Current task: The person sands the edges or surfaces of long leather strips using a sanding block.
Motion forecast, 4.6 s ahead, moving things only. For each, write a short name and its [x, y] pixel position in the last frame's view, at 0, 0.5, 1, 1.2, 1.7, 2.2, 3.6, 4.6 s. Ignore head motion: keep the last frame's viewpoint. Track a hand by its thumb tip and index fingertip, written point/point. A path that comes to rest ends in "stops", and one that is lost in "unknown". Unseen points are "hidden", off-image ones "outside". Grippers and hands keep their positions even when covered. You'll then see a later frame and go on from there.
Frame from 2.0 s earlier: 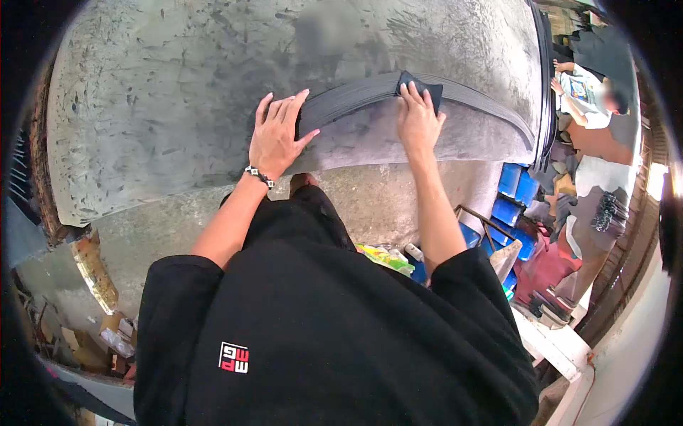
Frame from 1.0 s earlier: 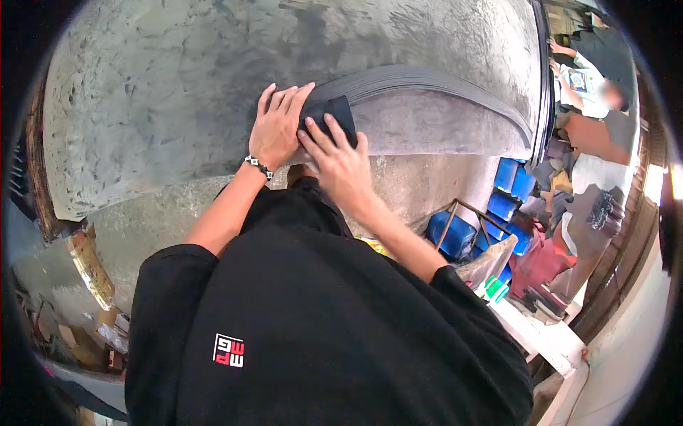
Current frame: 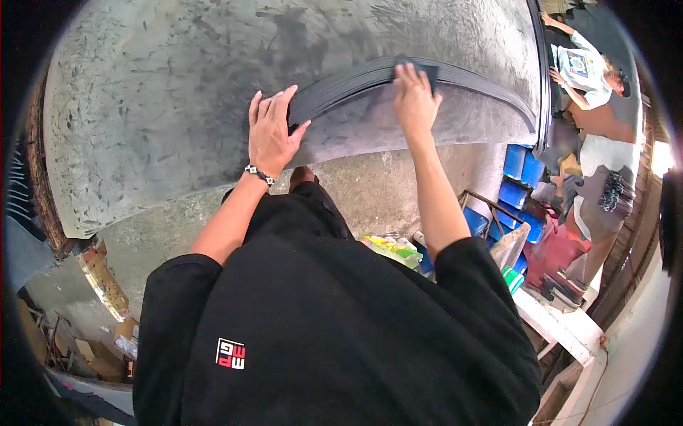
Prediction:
dark square sanding pad: [417, 77] [389, 78] [312, 100] [399, 66] [404, 80] [317, 114] [463, 116] [432, 136]
bundle of long dark leather strips: [388, 71] [406, 69] [387, 70] [375, 73] [374, 75] [401, 69] [448, 74] [432, 72]
left hand: [305, 122]/[295, 84] [304, 123]/[290, 81] [302, 122]/[288, 84] [304, 122]/[290, 83] [304, 121]/[290, 83] [301, 120]/[289, 84] [325, 106]/[316, 69] [314, 119]/[271, 82]
right hand: [379, 97]/[378, 76] [362, 92]/[361, 74] [312, 122]/[303, 99] [370, 87]/[368, 66] [373, 90]/[377, 69] [318, 136]/[312, 113] [467, 107]/[459, 103] [421, 102]/[431, 90]

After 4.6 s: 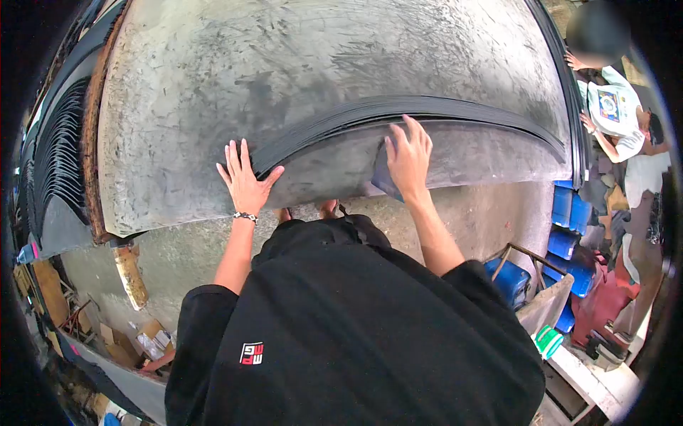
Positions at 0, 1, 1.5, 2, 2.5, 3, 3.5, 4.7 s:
dark square sanding pad: [386, 173] [386, 173] [385, 166] [398, 164] [344, 122] [276, 145] [333, 119] [323, 131]
bundle of long dark leather strips: [395, 108] [362, 112] [363, 111] [355, 111] [329, 120] [345, 112] [356, 108] [342, 109]
left hand: [282, 167]/[242, 138] [284, 169]/[238, 140] [275, 167]/[244, 139] [275, 165]/[250, 136] [274, 167]/[254, 150] stops
right hand: [383, 141]/[391, 127] [373, 124]/[373, 120] [375, 165]/[390, 138] [385, 174]/[383, 148] [339, 138]/[340, 118] [291, 162]/[278, 145] [327, 139]/[318, 120] [315, 157]/[305, 133]

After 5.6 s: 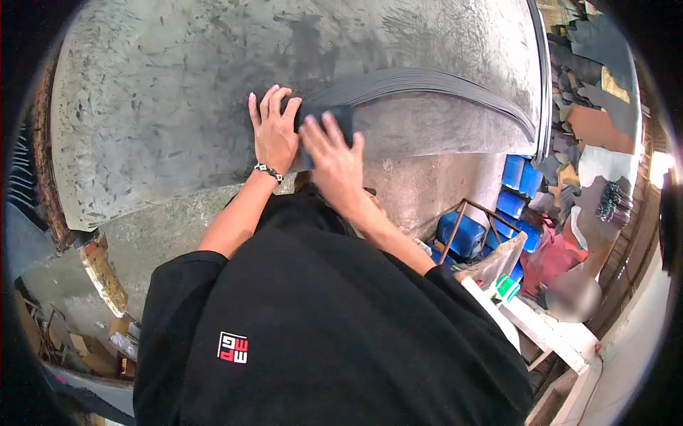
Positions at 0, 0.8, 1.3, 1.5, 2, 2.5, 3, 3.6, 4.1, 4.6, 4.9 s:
dark square sanding pad: [327, 130] [410, 87] [369, 100] [328, 126] [385, 96] [348, 108] [337, 111] [331, 116] [347, 99] [423, 80] [373, 85]
bundle of long dark leather strips: [406, 80] [433, 81] [404, 83] [389, 84] [357, 91] [379, 85] [385, 85] [385, 85] [389, 84] [397, 82] [417, 80]
right hand: [332, 149]/[317, 122] [385, 101]/[390, 73] [345, 127]/[337, 98] [329, 147]/[312, 128] [362, 119]/[351, 97] [333, 132]/[325, 106] [342, 133]/[325, 110] [322, 137]/[314, 115] [343, 119]/[332, 93] [387, 90]/[387, 72] [366, 105]/[360, 83]

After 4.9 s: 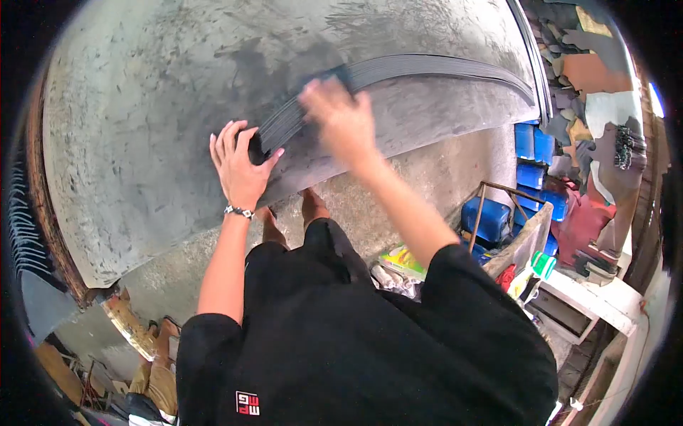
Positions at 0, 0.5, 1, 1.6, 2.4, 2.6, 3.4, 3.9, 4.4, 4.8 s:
dark square sanding pad: [329, 89] [420, 64] [385, 74] [429, 74] [376, 73] [470, 67] [474, 76] [448, 74] [467, 72] [474, 83]
bundle of long dark leather strips: [374, 70] [386, 65] [405, 65] [402, 66] [419, 64] [418, 65] [416, 65] [411, 66] [411, 66] [417, 63]
left hand: [276, 150]/[254, 130] [345, 107]/[316, 62] [336, 99]/[319, 77] [342, 98]/[323, 79] [343, 99]/[324, 78] [343, 99]/[324, 79] [343, 98]/[325, 78] [342, 99]/[323, 78] [344, 101]/[323, 76] [382, 85]/[380, 52]
right hand: [329, 113]/[314, 92] [389, 68]/[394, 52] [380, 93]/[381, 72] [416, 85]/[413, 66] [372, 84]/[369, 64] [439, 61]/[443, 52] [449, 80]/[450, 65] [427, 74]/[432, 62] [454, 72]/[459, 63] [456, 80]/[462, 67]

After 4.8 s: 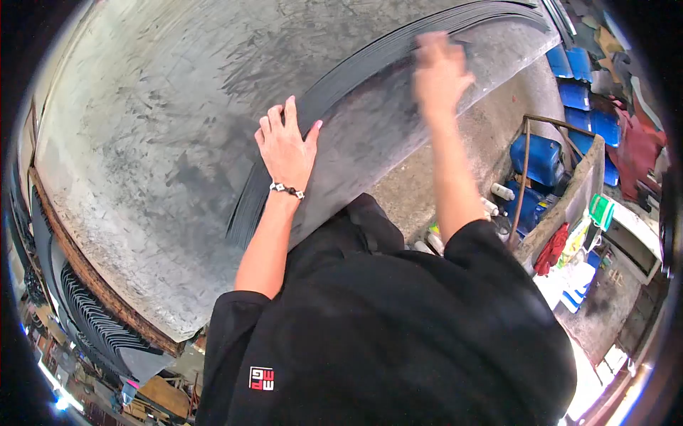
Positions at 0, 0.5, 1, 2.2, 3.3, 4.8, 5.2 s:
dark square sanding pad: [442, 53] [350, 92] [335, 105] [331, 102] [389, 68] [429, 36] [468, 22]
bundle of long dark leather strips: [346, 76] [376, 56] [358, 64] [304, 122] [401, 43] [391, 52] [393, 49]
left hand: [317, 128]/[290, 97] [319, 123]/[294, 98] [317, 123]/[293, 98] [271, 204]/[238, 185] [363, 88]/[348, 57] stops
right hand: [415, 60]/[416, 39] [349, 116]/[342, 96] [349, 121]/[333, 100] [324, 123]/[313, 100] [387, 78]/[382, 52] [401, 48]/[403, 30] [439, 21]/[442, 7]

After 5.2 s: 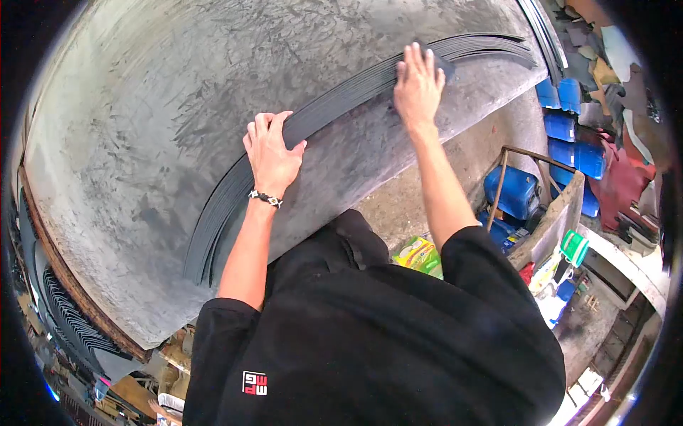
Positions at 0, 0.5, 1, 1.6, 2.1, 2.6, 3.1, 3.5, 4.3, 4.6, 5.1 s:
dark square sanding pad: [427, 66] [355, 94] [324, 104] [415, 62] [252, 155] [303, 129] [369, 96] [330, 115] [446, 72] [393, 91] [421, 68]
bundle of long dark leather strips: [335, 102] [316, 115] [353, 89] [316, 113] [288, 132] [274, 146] [269, 149] [272, 146] [376, 80] [393, 66] [373, 82]
left hand: [302, 144]/[289, 112] [301, 144]/[290, 114] [302, 144]/[290, 115] [292, 159]/[265, 118] [251, 191]/[228, 172] [251, 189]/[228, 171] [238, 212]/[198, 189] [236, 214]/[196, 195] [354, 110]/[345, 77] [354, 111]/[345, 77] [354, 110]/[338, 74]
right hand: [393, 66]/[400, 49] [322, 113]/[322, 88] [320, 129]/[309, 105] [389, 74]/[392, 54] [257, 180]/[239, 159] [297, 155]/[282, 134] [345, 114]/[346, 91] [316, 142]/[308, 117] [425, 79]/[426, 57] [385, 101]/[388, 75] [403, 89]/[399, 63]

